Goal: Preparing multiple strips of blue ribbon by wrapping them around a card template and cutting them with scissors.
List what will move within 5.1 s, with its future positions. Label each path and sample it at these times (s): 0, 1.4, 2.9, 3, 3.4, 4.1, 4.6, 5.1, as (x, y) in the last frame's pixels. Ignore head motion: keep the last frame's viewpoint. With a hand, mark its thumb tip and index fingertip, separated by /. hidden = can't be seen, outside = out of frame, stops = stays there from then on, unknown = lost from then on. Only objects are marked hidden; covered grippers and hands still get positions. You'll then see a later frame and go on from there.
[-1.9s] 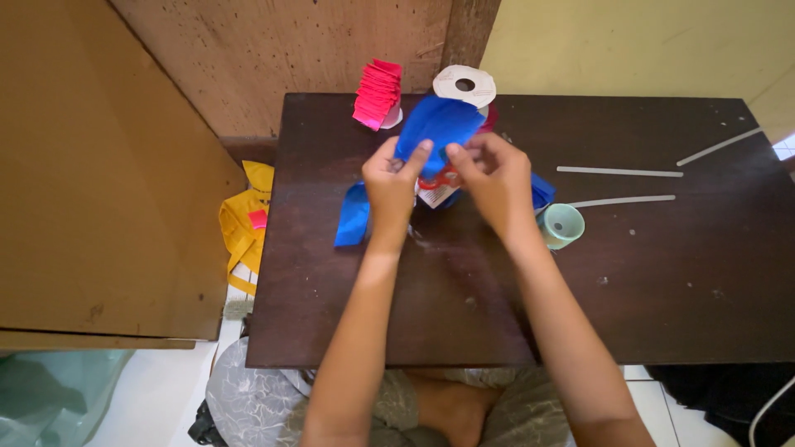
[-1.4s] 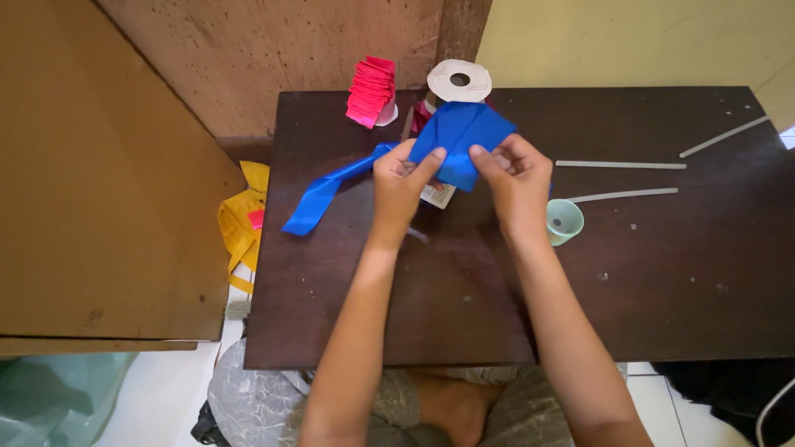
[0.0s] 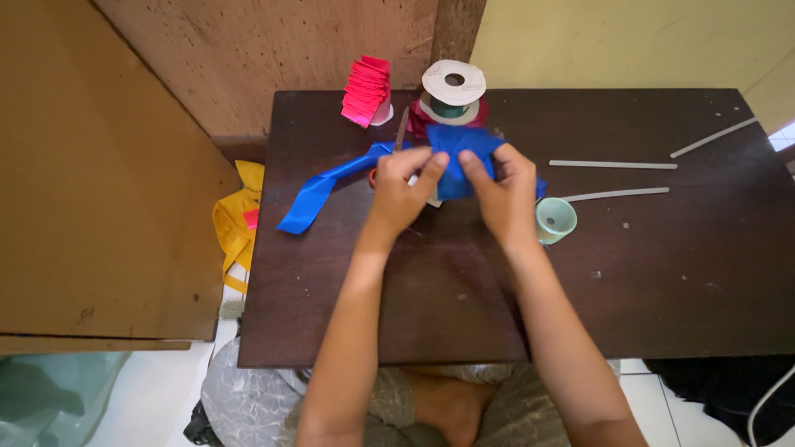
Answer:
bunch of cut blue ribbon strips: (461, 156) (428, 247) (535, 189) (538, 187) (534, 188) (531, 191) (523, 190) (524, 192)
left hand: (447, 156)/(432, 185) (424, 253)/(424, 241) (510, 205)/(528, 200) (510, 206)/(529, 200) (507, 209)/(525, 202) (532, 234)/(539, 182) (536, 221)/(518, 168) (536, 221)/(527, 153)
right hand: (463, 153)/(469, 155) (446, 251)/(450, 248) (569, 174)/(557, 183) (569, 172)/(560, 180) (557, 171)/(550, 178) (554, 169)/(539, 170) stops

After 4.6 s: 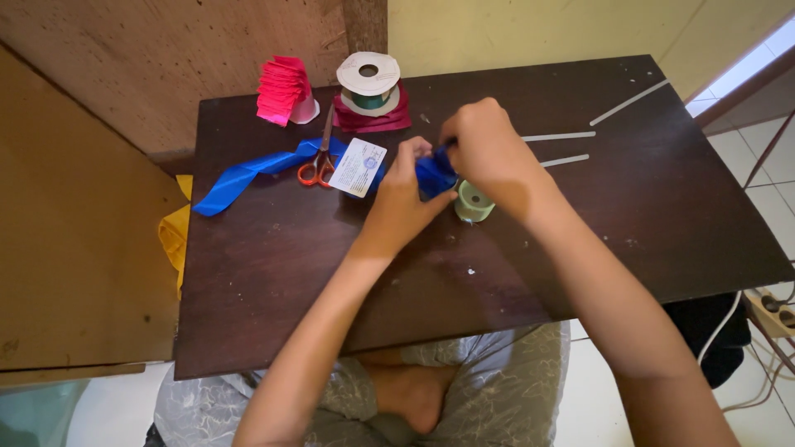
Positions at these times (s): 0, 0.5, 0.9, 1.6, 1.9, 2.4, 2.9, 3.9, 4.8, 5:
left hand: (453, 199)/(427, 149) (456, 199)/(436, 133) (455, 198)/(429, 129) (458, 190)/(432, 131) (459, 194)/(426, 135) (459, 192)/(424, 139) (459, 185)/(433, 138) (429, 215)/(408, 153) (237, 209)/(199, 175) (232, 211)/(224, 196)
right hand: (457, 147)/(443, 148) (461, 147)/(446, 149) (454, 155)/(442, 160) (450, 163)/(447, 158) (446, 169)/(447, 170) (442, 171)/(445, 169) (431, 165)/(439, 158) (428, 190)/(441, 168) (343, 185)/(341, 184) (304, 201)/(293, 183)

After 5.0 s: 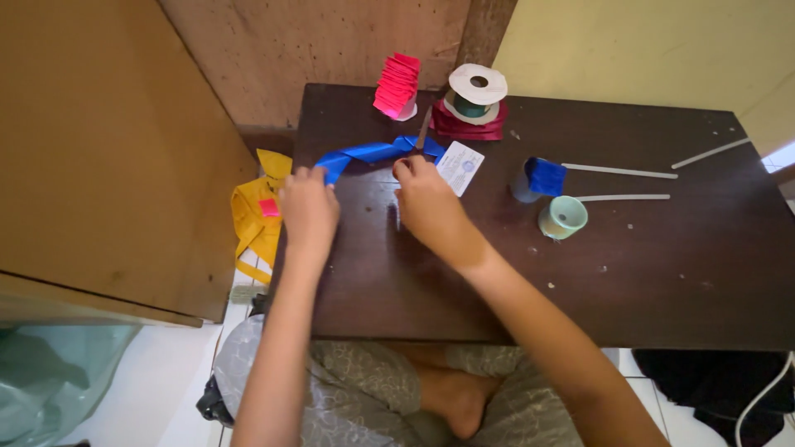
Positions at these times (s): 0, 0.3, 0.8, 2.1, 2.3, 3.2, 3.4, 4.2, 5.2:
red-handled scissors: (420, 139) (420, 147) (428, 193) (455, 202) stops
white printed card: (458, 168) (458, 168) (458, 168) (436, 214) (451, 195) (473, 160) (473, 157) (475, 157) (486, 159)
long blue ribbon from roll: (354, 155) (363, 150) (380, 143) (423, 163) (421, 146) (461, 159) (456, 160) (476, 160) (483, 163)
left hand: (328, 190)/(324, 174) (349, 194)/(355, 161) (359, 192)/(371, 165) (406, 94)/(450, 83) (398, 104)/(433, 83) (477, 159)/(454, 167) (475, 162)/(445, 167) (473, 156)/(459, 165) (458, 176)/(466, 164)
right hand: (399, 192)/(396, 173) (391, 181)/(394, 179) (413, 235)/(424, 225) (426, 212)/(432, 199) (442, 186)/(452, 174) (497, 137)/(483, 140) (476, 152)/(476, 143) (488, 143)/(488, 134) (494, 144)/(495, 135)

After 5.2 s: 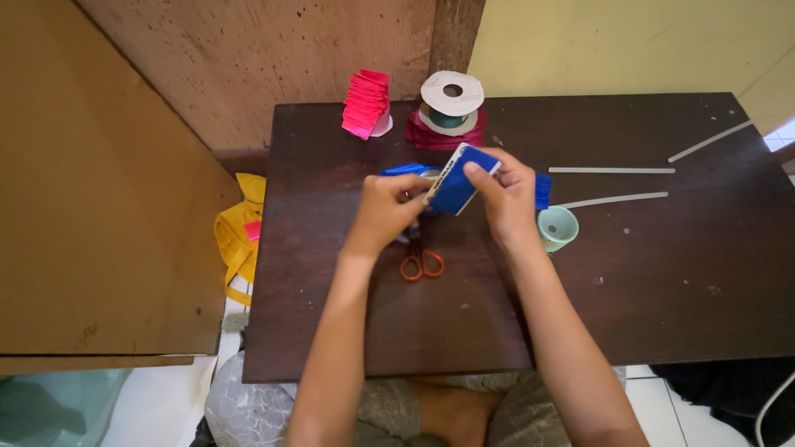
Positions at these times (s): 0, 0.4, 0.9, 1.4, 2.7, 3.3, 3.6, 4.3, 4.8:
white printed card: (461, 179) (441, 195) (439, 198) (436, 195) (431, 199) (435, 196) (430, 201) (419, 200) (408, 176)
long blue ribbon from roll: (460, 181) (446, 182) (443, 184) (438, 181) (434, 182) (438, 179) (430, 182) (421, 178) (410, 178)
left hand: (433, 199)/(439, 186) (423, 175)/(432, 167) (442, 177)/(435, 165) (433, 172)/(429, 166) (425, 170)/(403, 141) (431, 169)/(403, 136) (444, 177)/(434, 169) (405, 166)/(403, 151) (373, 167)/(394, 149)
right hand: (466, 163)/(467, 153) (440, 179)/(438, 171) (434, 181)/(431, 175) (439, 182)/(459, 159) (435, 189)/(436, 180) (441, 182)/(443, 174) (433, 186)/(436, 176) (433, 193)/(433, 183) (420, 191)/(420, 184)

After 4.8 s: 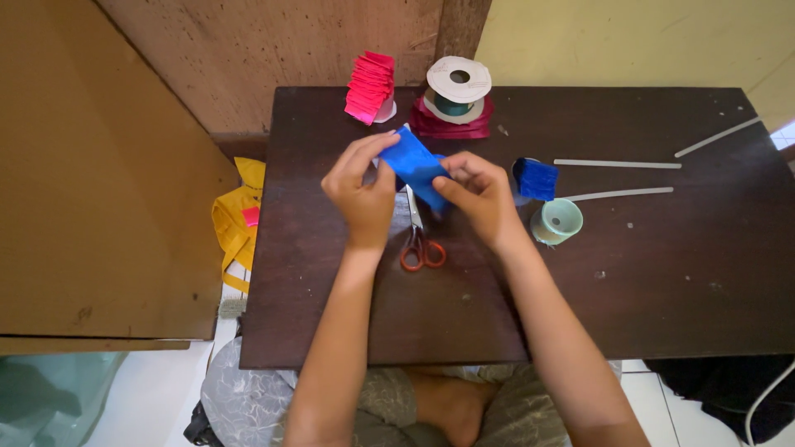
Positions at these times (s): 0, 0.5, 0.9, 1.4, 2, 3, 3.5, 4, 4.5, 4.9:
white printed card: (415, 165) (402, 160) (404, 157) (399, 159) (417, 166) (420, 161) (442, 136) (419, 140) (420, 141) (434, 164)
long blue ribbon from roll: (416, 168) (408, 170) (408, 165) (405, 169) (423, 176) (425, 169) (445, 146) (425, 149) (423, 147) (434, 168)
left hand: (379, 155)/(402, 137) (366, 151)/(380, 142) (370, 154)/(372, 145) (366, 160)/(367, 147) (384, 151)/(402, 156) (378, 158)/(391, 151) (412, 151)/(391, 115) (401, 152)/(407, 155) (399, 151)/(401, 153) (421, 167)/(421, 164)
right hand: (426, 181)/(427, 174) (428, 182)/(438, 183) (430, 177)/(440, 164) (431, 178)/(431, 176) (434, 188)/(438, 181) (441, 175)/(450, 172) (464, 159)/(473, 161) (447, 164)/(453, 163) (444, 168)/(460, 146) (438, 179)/(445, 152)

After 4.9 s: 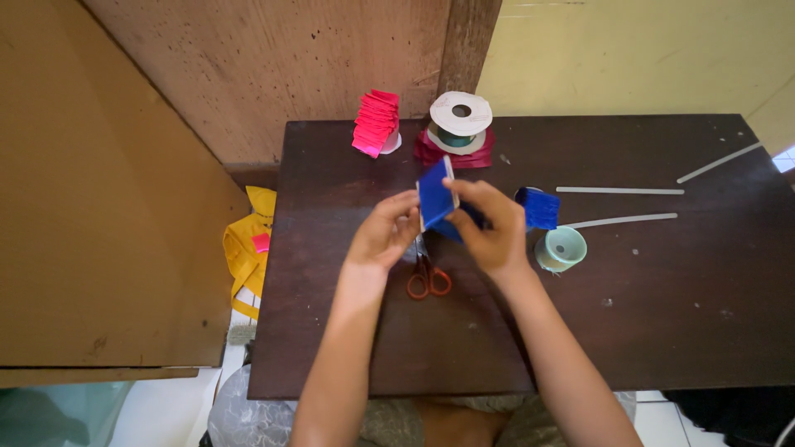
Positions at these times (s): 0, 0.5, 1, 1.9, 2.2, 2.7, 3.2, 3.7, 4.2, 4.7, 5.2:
white printed card: (436, 194) (436, 211) (443, 240) (430, 242) (430, 239) (429, 236) (426, 240) (409, 180) (400, 180) (436, 193) (417, 184)
long blue ribbon from roll: (436, 197) (435, 214) (444, 231) (438, 222) (437, 219) (437, 218) (447, 206) (440, 181) (426, 184) (441, 200) (424, 195)
left hand: (424, 196)/(424, 192) (423, 211)/(423, 212) (435, 232)/(437, 232) (422, 233)/(420, 236) (418, 232)/(417, 235) (431, 212)/(433, 208) (432, 216)/(428, 227) (402, 181)/(405, 169) (396, 186)/(403, 176) (412, 183)/(418, 179) (382, 181)/(381, 169)
right hand: (440, 210)/(446, 184) (457, 200)/(440, 208) (470, 201)/(455, 202) (449, 205)/(449, 176) (445, 216)/(454, 178) (438, 211)/(447, 168) (471, 188)/(488, 158) (497, 183)/(483, 202) (474, 195)/(474, 172) (445, 200)/(449, 201) (436, 208)/(452, 198)

